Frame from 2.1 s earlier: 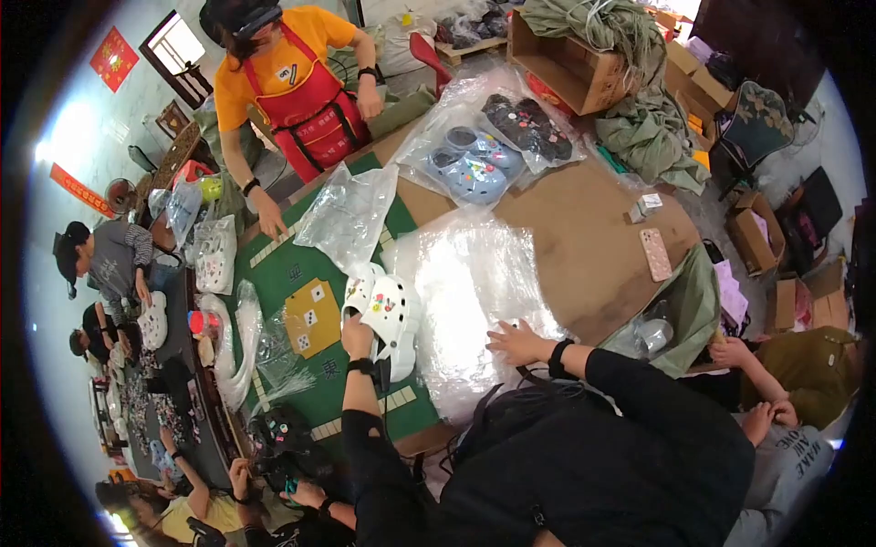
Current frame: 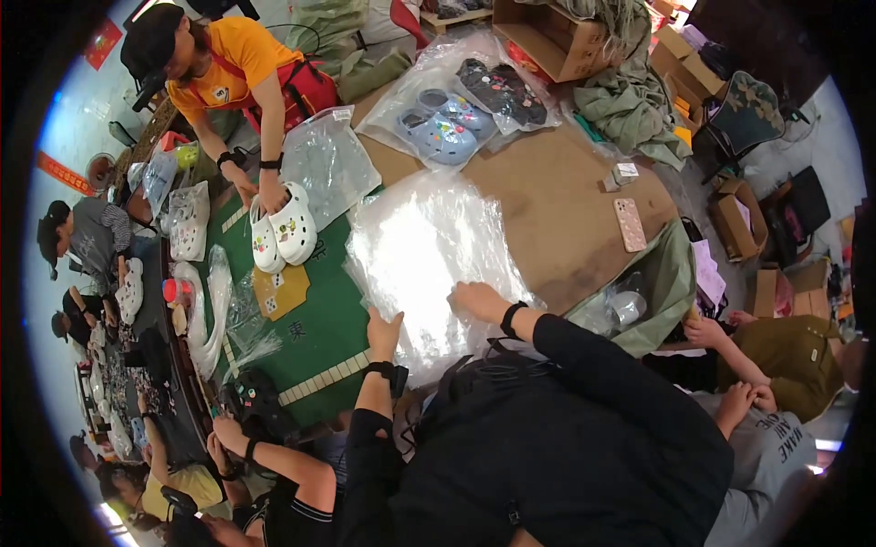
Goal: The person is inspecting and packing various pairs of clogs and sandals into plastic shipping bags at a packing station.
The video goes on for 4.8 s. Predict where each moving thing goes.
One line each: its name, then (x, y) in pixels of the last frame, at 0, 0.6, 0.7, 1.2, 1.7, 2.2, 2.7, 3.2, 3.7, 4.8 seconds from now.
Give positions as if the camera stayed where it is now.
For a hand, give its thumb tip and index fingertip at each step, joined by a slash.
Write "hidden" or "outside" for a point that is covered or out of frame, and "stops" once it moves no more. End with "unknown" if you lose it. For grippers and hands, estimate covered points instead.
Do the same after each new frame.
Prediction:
left hand: (403, 315)/(377, 308) (390, 312)/(367, 302) (393, 309)/(371, 298) (391, 314)/(365, 303) (451, 301)/(456, 302) (432, 327)/(424, 314) (426, 337)/(424, 324) (425, 336)/(422, 324) (421, 333)/(419, 322) (415, 326)/(412, 320)
right hand: (463, 303)/(459, 297) (530, 252)/(523, 251) (533, 251)/(525, 249) (526, 257)/(519, 247) (457, 298)/(454, 283) (510, 267)/(511, 272) (553, 358)/(557, 360) (537, 338)/(533, 333) (549, 385)/(551, 377) (615, 323)/(612, 327)

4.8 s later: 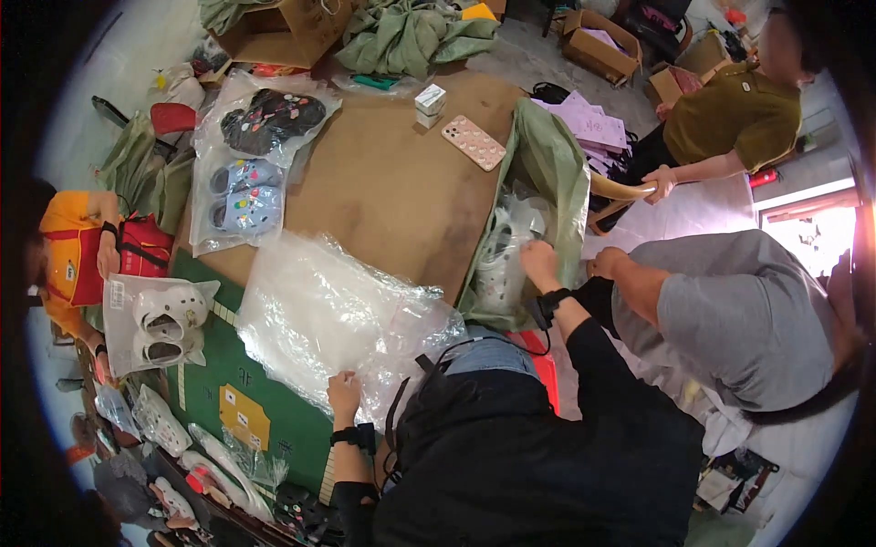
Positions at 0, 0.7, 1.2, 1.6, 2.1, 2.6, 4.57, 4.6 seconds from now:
stack of clear plastic bags: (339, 321) (339, 321) (339, 321) (339, 321) (339, 321) (339, 321) (320, 347) (319, 332)
bagged pair of white clogs: (506, 257) (319, 263) (195, 234) (225, 217) (220, 242) stops
left hand: (356, 379)/(351, 374) (360, 367)/(357, 363) (354, 368)/(343, 361) (390, 375)/(377, 367) (383, 382)/(371, 372) (366, 364)/(352, 349) (324, 386)/(305, 395) (322, 389)/(305, 395)
right hand: (525, 245)/(526, 248) (374, 131)/(393, 156) (156, 186)/(170, 183) (204, 153)/(208, 148) (276, 251)/(265, 230) (474, 275)/(491, 268) (352, 307)/(359, 275) (347, 312)/(357, 285)

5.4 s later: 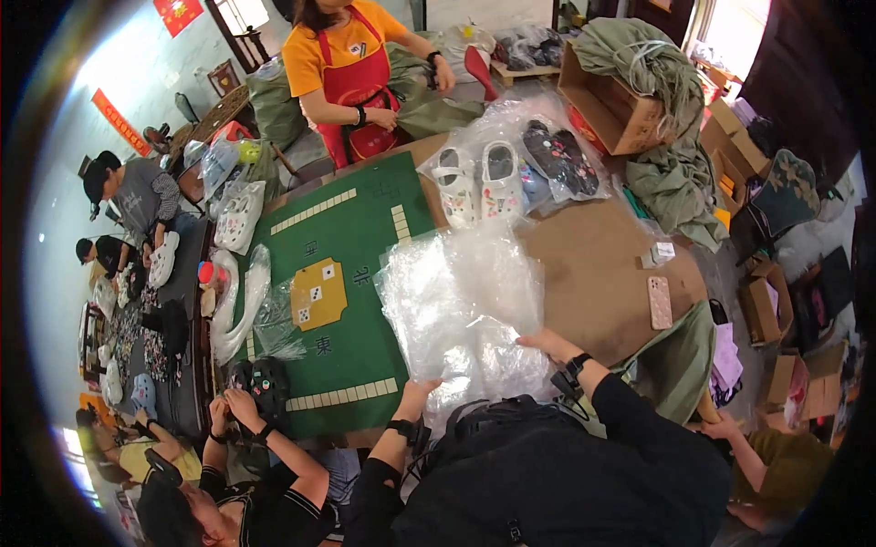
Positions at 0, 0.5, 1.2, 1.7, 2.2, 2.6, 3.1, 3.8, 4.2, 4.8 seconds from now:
pair of black clogs with charms: (257, 390) (257, 390) (257, 390) (257, 390) (257, 390) (257, 390) (257, 390) (257, 390) (257, 390) (349, 328)
left hand: (439, 380)/(436, 373) (434, 366)/(429, 369) (467, 390)/(462, 368) (463, 409)/(468, 375) (462, 399)/(468, 373) (457, 383)/(456, 368) (428, 362)/(429, 348) (423, 374)/(404, 362) (440, 370)/(407, 352) (372, 357)/(351, 357)
right hand: (518, 342)/(516, 328) (507, 336)/(510, 318) (491, 366)/(485, 350) (499, 394)/(478, 366) (499, 383)/(484, 370) (498, 369)/(480, 354) (500, 358)/(491, 353) (526, 314)/(538, 296) (503, 336)/(522, 308) (490, 388)/(473, 387)

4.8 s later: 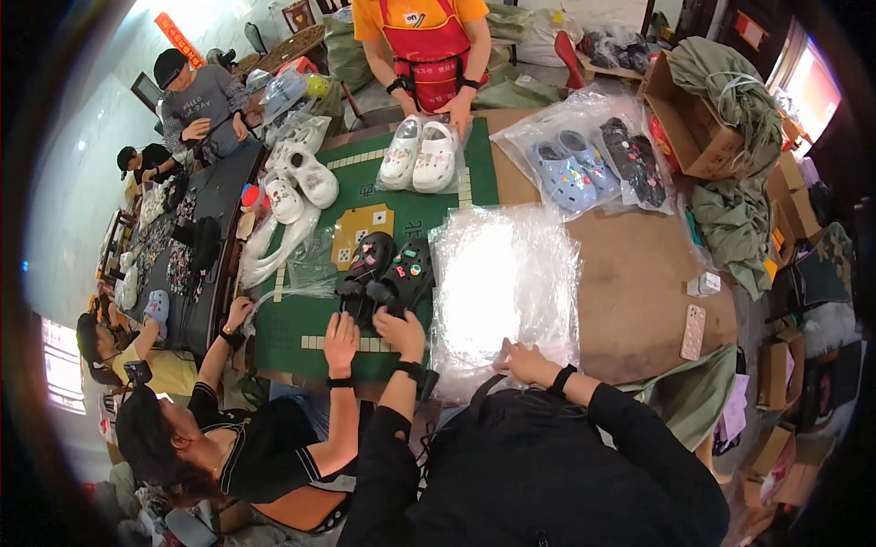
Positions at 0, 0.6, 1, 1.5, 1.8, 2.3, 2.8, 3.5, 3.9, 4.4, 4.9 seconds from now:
pair of black clogs with charms: (387, 279) (391, 277) (395, 285) (392, 300) (388, 296) (427, 259) (480, 268) (516, 294) stops
left hand: (404, 313)/(383, 308) (387, 302)/(366, 294) (402, 307)/(386, 309) (407, 323)/(394, 330) (391, 309)/(388, 321) (434, 273)/(420, 285) (483, 274)/(467, 283) (511, 346)/(504, 317) (495, 359)/(502, 333) (500, 364)/(502, 334) (499, 355)/(504, 333)
right hand: (513, 372)/(496, 367) (529, 379)/(513, 370) (530, 379)/(514, 375) (530, 374)/(511, 372) (528, 376)/(511, 373) (531, 373)/(513, 371) (527, 371)/(510, 368) (531, 373)/(515, 371) (531, 371)/(517, 369) (527, 367)/(517, 363) (509, 327)/(517, 315)

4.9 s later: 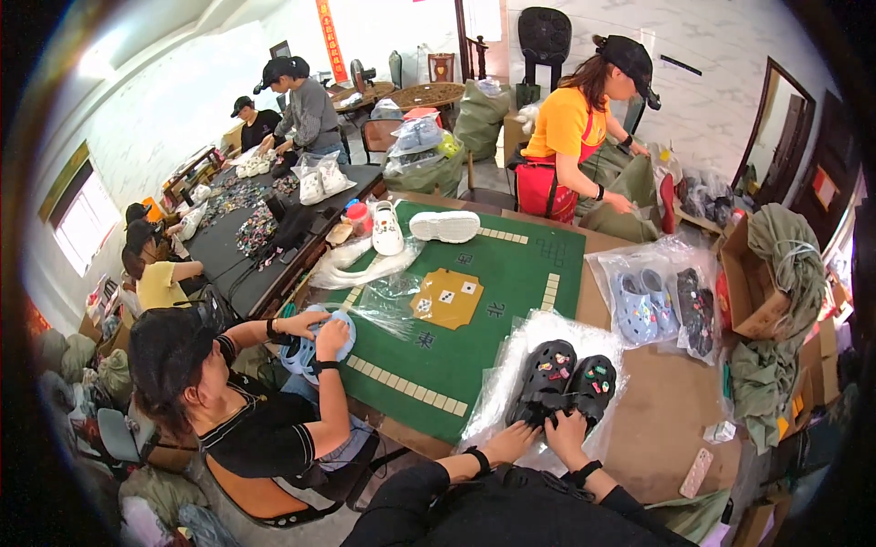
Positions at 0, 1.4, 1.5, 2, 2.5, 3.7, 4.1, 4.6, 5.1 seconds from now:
pair of black clogs with charms: (564, 390) (564, 386) (564, 386) (566, 385) (551, 386) stops
bagged pair of black clogs: hidden hidden hidden hidden hidden (397, 274) (473, 300) stops
single black clog with colorful charms: hidden hidden hidden hidden (397, 236) (397, 236) (397, 236) (395, 253) (438, 251)
left hand: (526, 443)/(539, 426) (527, 445)/(538, 429) (527, 445)/(536, 431) (523, 441)/(526, 437) (526, 447)/(529, 438) (438, 319)/(440, 309) (413, 299)/(414, 284) (401, 264)/(398, 256) (433, 270)/(422, 268)
right hand: (548, 421)/(558, 413) (544, 420)/(554, 415) (545, 421)/(555, 416) (541, 422)/(550, 416) (538, 425)/(545, 413) (540, 430)/(548, 419) (544, 438)/(554, 432) stops

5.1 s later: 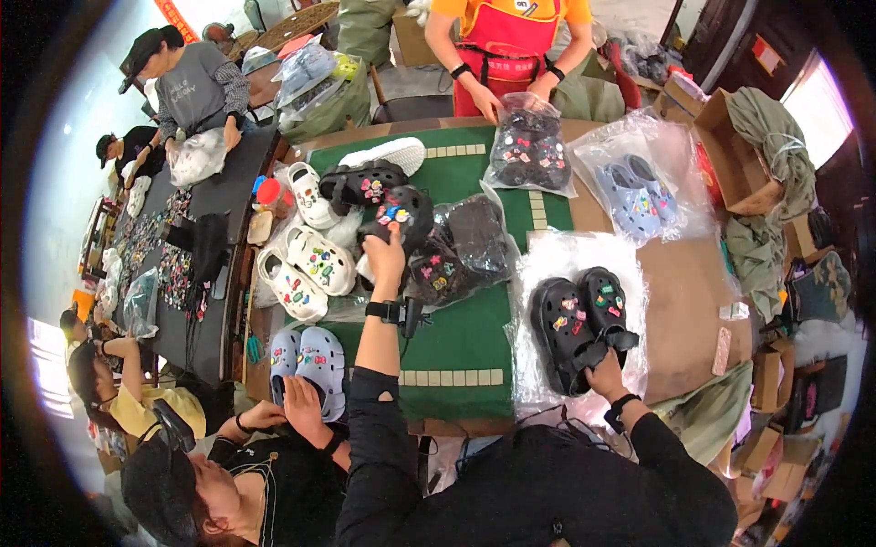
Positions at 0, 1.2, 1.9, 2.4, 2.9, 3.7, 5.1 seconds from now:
pair of black clogs with charms: (582, 325) (616, 344) (692, 378) stops
single black clog with colorful charms: (400, 219) (416, 300) stops
white translucent shoe bag: hidden (506, 219) (585, 331) (594, 324) (608, 338) (603, 343) (471, 317)
left hand: (393, 234)/(377, 236) (486, 244)/(482, 244) (576, 354)/(570, 355) (531, 331)/(529, 334) (514, 303)/(517, 303) (545, 346)/(524, 325) (488, 360)/(493, 348)
right hand: (583, 370)/(587, 358) (574, 369)/(575, 352) (599, 349)/(597, 335) (645, 310)/(643, 305) (669, 294)/(651, 299) (648, 304)/(649, 315) (596, 353)/(594, 347)

